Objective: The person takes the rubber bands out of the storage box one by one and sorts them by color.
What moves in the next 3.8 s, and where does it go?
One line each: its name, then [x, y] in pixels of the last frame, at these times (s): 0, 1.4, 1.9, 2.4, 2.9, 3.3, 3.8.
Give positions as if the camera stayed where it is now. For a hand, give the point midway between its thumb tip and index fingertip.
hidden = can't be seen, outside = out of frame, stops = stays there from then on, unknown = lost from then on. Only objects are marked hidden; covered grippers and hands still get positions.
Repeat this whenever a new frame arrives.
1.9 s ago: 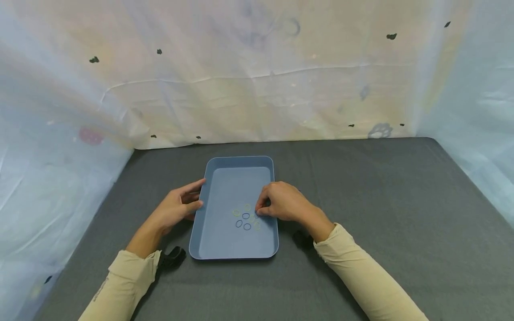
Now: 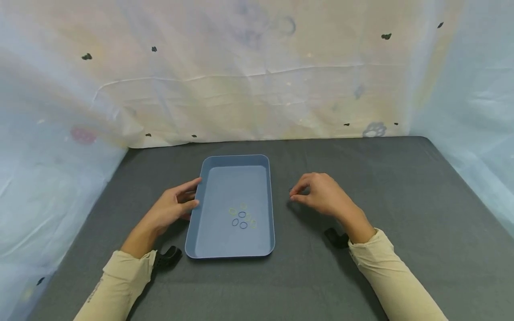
blue rubber band: [291, 199] [306, 190] [305, 190] [305, 190] [305, 189] [305, 191] hidden
right hand: [289, 201] [304, 190] [304, 190] [304, 189] [303, 188] [305, 186] [298, 189]

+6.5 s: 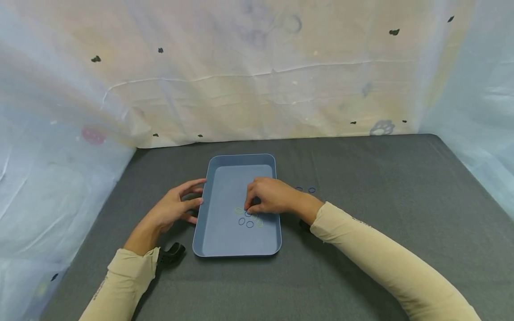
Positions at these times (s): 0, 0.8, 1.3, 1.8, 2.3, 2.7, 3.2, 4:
blue rubber band: [248, 213] [247, 212] [248, 212] [257, 207] [269, 204] [282, 201] [295, 201] [305, 194]
right hand: [243, 213] [244, 212] [245, 211] [255, 206] [268, 204] [280, 201] [293, 201] [304, 195]

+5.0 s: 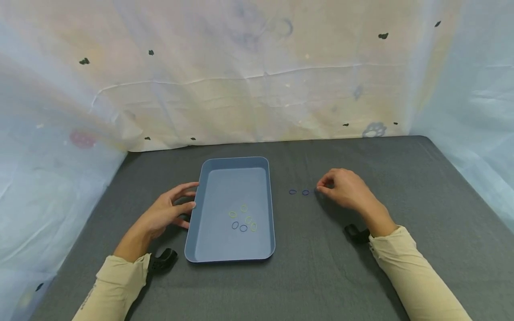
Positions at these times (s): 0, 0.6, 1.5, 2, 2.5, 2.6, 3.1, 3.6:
right hand: [316, 190] [319, 191] [319, 191] [316, 188] [313, 188] [311, 187] [307, 189] [294, 193]

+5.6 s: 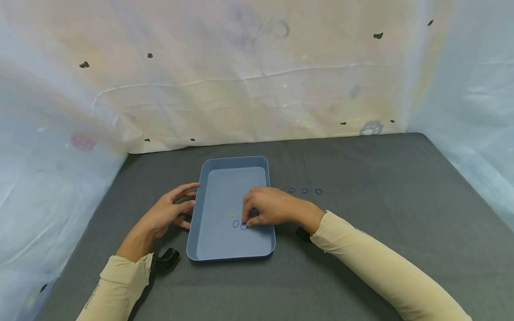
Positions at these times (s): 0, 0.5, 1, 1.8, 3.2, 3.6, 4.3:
blue rubber band: [244, 226] [243, 226] [244, 227] [242, 231] [249, 220] [262, 214] [295, 203]
right hand: [242, 227] [239, 229] [241, 228] [241, 230] [248, 218] [260, 213] [294, 202]

